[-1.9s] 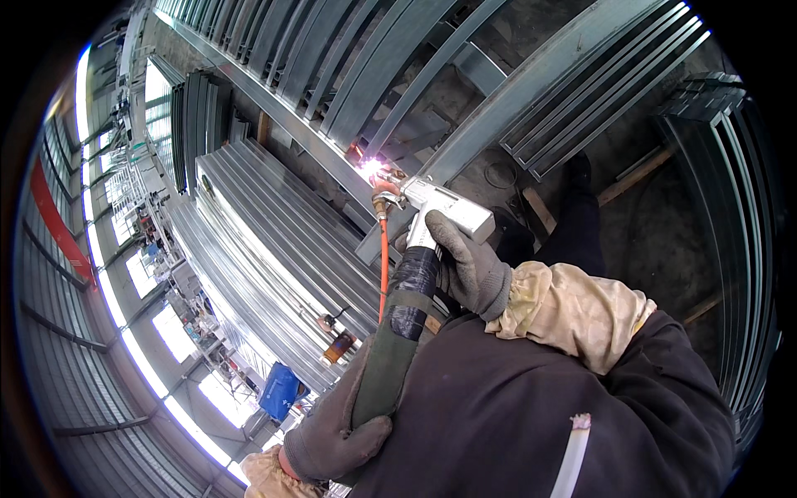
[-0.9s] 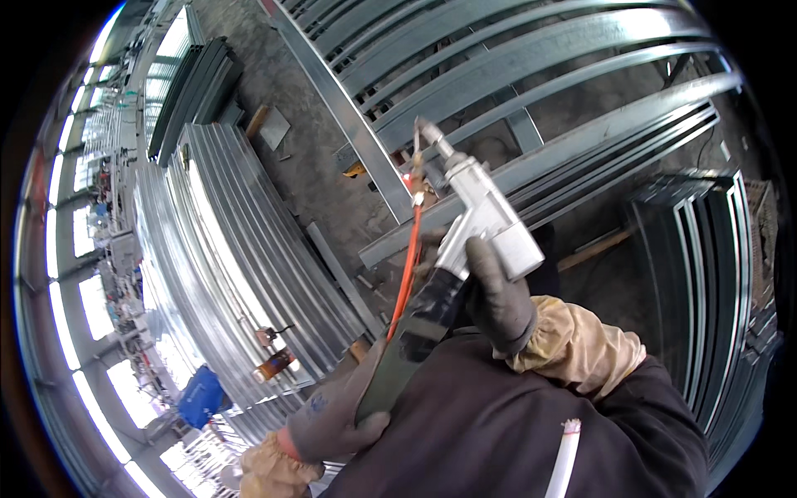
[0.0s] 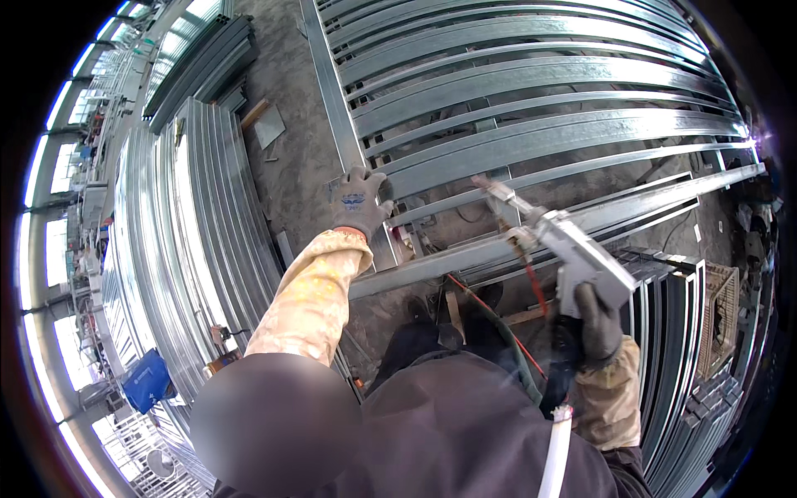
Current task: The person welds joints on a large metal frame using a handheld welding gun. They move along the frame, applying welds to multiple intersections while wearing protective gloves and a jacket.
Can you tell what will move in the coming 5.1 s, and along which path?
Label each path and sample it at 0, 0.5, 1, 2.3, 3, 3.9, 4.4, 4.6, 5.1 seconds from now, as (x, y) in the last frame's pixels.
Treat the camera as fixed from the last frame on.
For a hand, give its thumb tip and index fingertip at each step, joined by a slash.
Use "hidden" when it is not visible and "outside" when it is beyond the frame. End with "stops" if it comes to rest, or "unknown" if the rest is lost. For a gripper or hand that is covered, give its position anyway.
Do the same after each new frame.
silver handheld welding gun: (575, 253) (486, 210) (453, 192) (446, 198) (441, 202) (442, 209) (443, 214) stops
left hand: (386, 205)/(380, 177) (376, 194)/(362, 168) (370, 201)/(354, 184) (395, 208)/(357, 167) (391, 208)/(355, 166) (389, 206)/(355, 166) (390, 205)/(357, 165) (391, 206)/(357, 164) (382, 208)/(356, 166)
right hand: (580, 284)/(568, 273) (491, 229)/(480, 227) (447, 212)/(445, 201) (437, 217)/(439, 203) (430, 223)/(432, 207) (432, 230)/(432, 212) (433, 236)/(431, 222) stops

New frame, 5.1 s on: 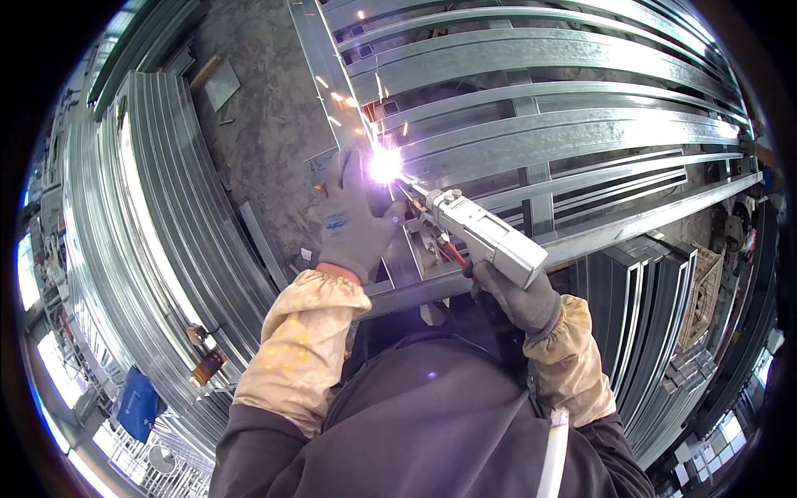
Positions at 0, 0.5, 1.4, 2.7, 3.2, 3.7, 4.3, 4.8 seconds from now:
silver handheld welding gun: (487, 235) (488, 244) (491, 265) (490, 225) (488, 221) (488, 222) (488, 226) (488, 231)
lit cigarette: (554, 457) (554, 457) (492, 318) (451, 229) (447, 229) (446, 230) (446, 233) (446, 238)
left hand: (393, 206)/(357, 150) (378, 342)/(406, 280) (521, 402)/(532, 310) (492, 296)/(488, 212) (485, 294)/(483, 209) (486, 292)/(478, 206) (484, 294)/(477, 209) (483, 301)/(481, 219)
right hand: (476, 267)/(470, 239) (478, 275)/(471, 249) (480, 306)/(480, 254) (475, 252)/(469, 233) (471, 253)/(462, 241) (472, 257)/(463, 234) (469, 261)/(463, 230) (471, 263)/(468, 226)

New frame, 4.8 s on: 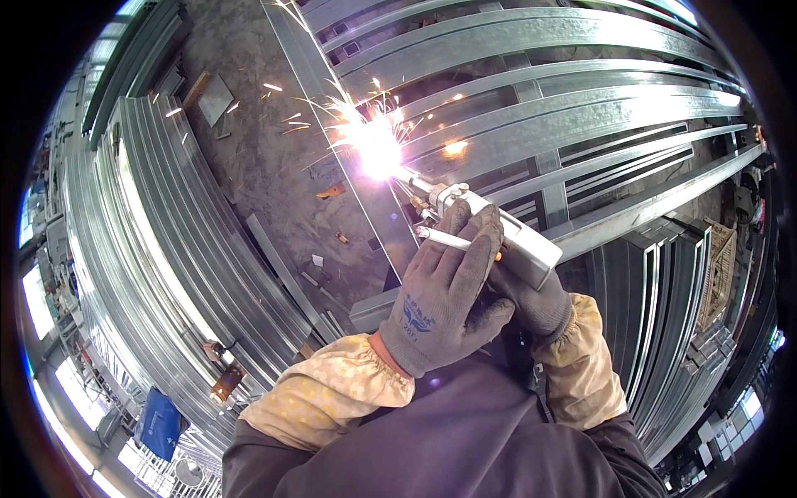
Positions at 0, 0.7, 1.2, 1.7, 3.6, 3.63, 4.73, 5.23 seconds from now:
silver handheld welding gun: (502, 230) (504, 237) (506, 243) (508, 248) (514, 267) (514, 267) (516, 279) (515, 280)
lit cigarette: (457, 242) (458, 251) (460, 258) (462, 263) (469, 281) (469, 282) (472, 291) (471, 293)
left hand: (502, 306)/(494, 220) (498, 312)/(490, 225) (499, 316)/(490, 234) (495, 322)/(492, 239) (506, 335)/(509, 263) (506, 336)/(509, 263) (505, 346)/(507, 273) (506, 348)/(507, 277)
right hand: (486, 266)/(480, 225) (487, 274)/(479, 237) (488, 288)/(482, 245) (488, 291)/(483, 246) (493, 307)/(487, 262) (493, 307)/(487, 262) (499, 317)/(491, 270) (496, 321)/(491, 272)

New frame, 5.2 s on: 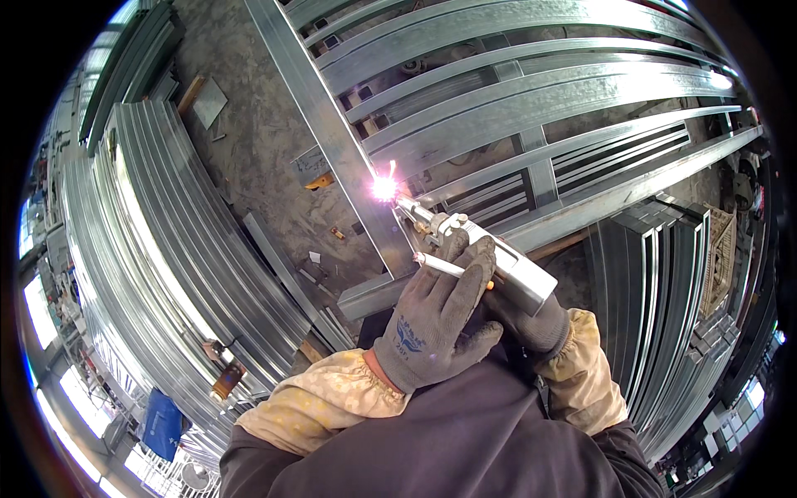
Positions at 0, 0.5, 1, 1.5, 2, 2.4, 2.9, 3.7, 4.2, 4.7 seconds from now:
silver handheld welding gun: (499, 256) (499, 256) (511, 256) (482, 207) (474, 200) (475, 202) (474, 201) (481, 209) (486, 220) (487, 226)
lit cigarette: (452, 270) (453, 267) (462, 271) (429, 214) (422, 209) (423, 212) (422, 208) (429, 221) (434, 230) (436, 237)
left hand: (492, 328)/(486, 250) (492, 328)/(486, 250) (492, 329)/(499, 248) (479, 279)/(462, 186) (473, 272)/(451, 177) (476, 276)/(454, 184) (474, 272)/(450, 178) (476, 282)/(457, 187) (484, 291)/(466, 202) (485, 299)/(469, 210)
right hand: (483, 301)/(475, 251) (484, 297)/(474, 249) (492, 300)/(485, 256) (466, 255)/(461, 203) (460, 249)/(455, 204) (459, 251)/(452, 206) (458, 252)/(450, 205) (465, 259)/(458, 205) (470, 270)/(462, 216) (470, 275)/(468, 214)

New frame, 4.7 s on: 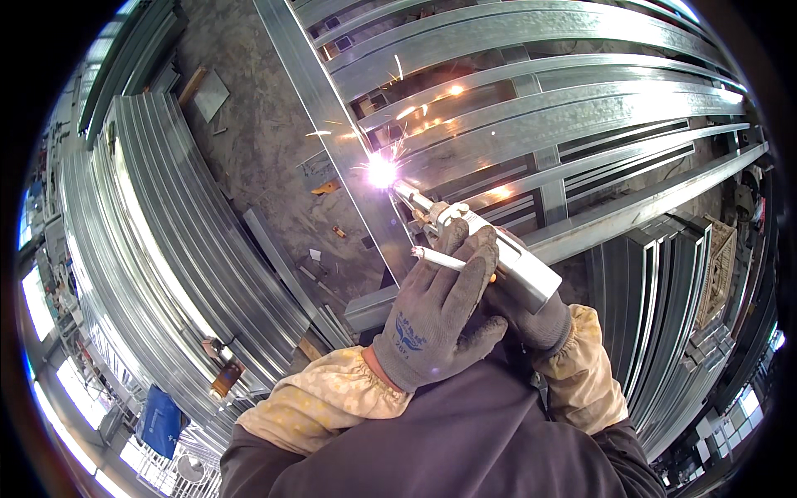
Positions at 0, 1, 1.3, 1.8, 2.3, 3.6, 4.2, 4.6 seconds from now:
silver handheld welding gun: (503, 251) (504, 256) (505, 257) (507, 263) (508, 267) (527, 277) (509, 254) (494, 238)
lit cigarette: (453, 263) (454, 267) (455, 268) (457, 274) (459, 278) (478, 290) (457, 265) (442, 248)
right hand: (482, 295)/(483, 236) (484, 300)/(482, 246) (484, 299)/(482, 246) (487, 304)/(482, 254) (488, 306)/(481, 261) (502, 317)/(501, 273) (495, 296)/(490, 247) (479, 281)/(475, 228)

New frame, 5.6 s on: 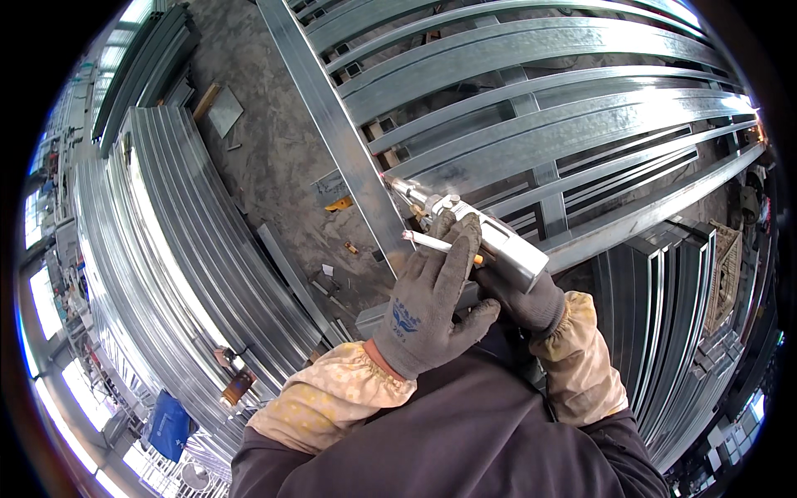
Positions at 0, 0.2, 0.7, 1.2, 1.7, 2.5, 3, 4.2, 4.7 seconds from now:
silver handheld welding gun: (489, 238) (489, 236) (488, 237) (490, 238) (491, 240) (564, 254) (691, 411) (529, 478) outside
lit cigarette: (442, 245) (441, 244) (441, 242) (442, 245) (443, 246) (475, 365) outside outside hidden
left hand: (485, 305)/(466, 225) (487, 304)/(467, 222) (486, 304)/(469, 220) (487, 306)/(468, 221) (485, 306)/(468, 220) (475, 445)/(525, 377) outside outside (34, 303)/(40, 254)
right hand: (476, 278)/(470, 231) (478, 275)/(469, 231) (475, 276)/(467, 232) (477, 280)/(469, 235) (477, 279)/(471, 234) (551, 293)/(542, 259) (641, 440)/(651, 373) (498, 478)/(522, 439) outside

